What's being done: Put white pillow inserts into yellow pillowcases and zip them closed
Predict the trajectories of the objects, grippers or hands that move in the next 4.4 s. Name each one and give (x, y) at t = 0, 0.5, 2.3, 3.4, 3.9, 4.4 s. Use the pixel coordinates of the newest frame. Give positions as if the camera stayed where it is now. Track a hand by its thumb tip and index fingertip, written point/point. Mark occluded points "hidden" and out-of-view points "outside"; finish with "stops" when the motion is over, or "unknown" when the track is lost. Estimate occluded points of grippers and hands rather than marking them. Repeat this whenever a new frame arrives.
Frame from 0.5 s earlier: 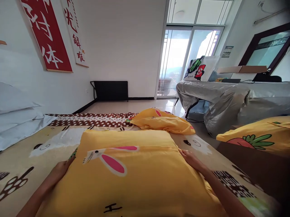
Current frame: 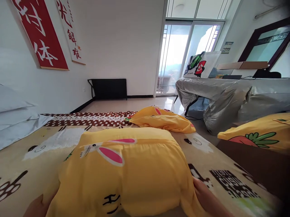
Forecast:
yellow pillow with rabbit print: (125, 169) (129, 169) (124, 133) (135, 160) (135, 161) (137, 157)
right hand: (188, 177)/(184, 181) (166, 156)/(162, 145) (216, 102)/(202, 104) (143, 129)/(142, 132) (167, 135)/(164, 134) (172, 130)/(169, 129)

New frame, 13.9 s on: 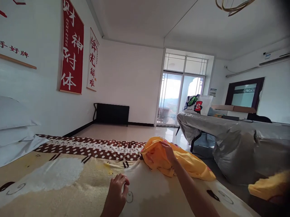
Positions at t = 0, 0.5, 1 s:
empty yellow pillowcase: (174, 159) (184, 154) (177, 211)
left hand: (125, 185)/(129, 187) (136, 192)/(137, 182) (132, 188)/(128, 198)
right hand: (160, 142)/(159, 142) (186, 125)/(182, 121) outside/(144, 190)

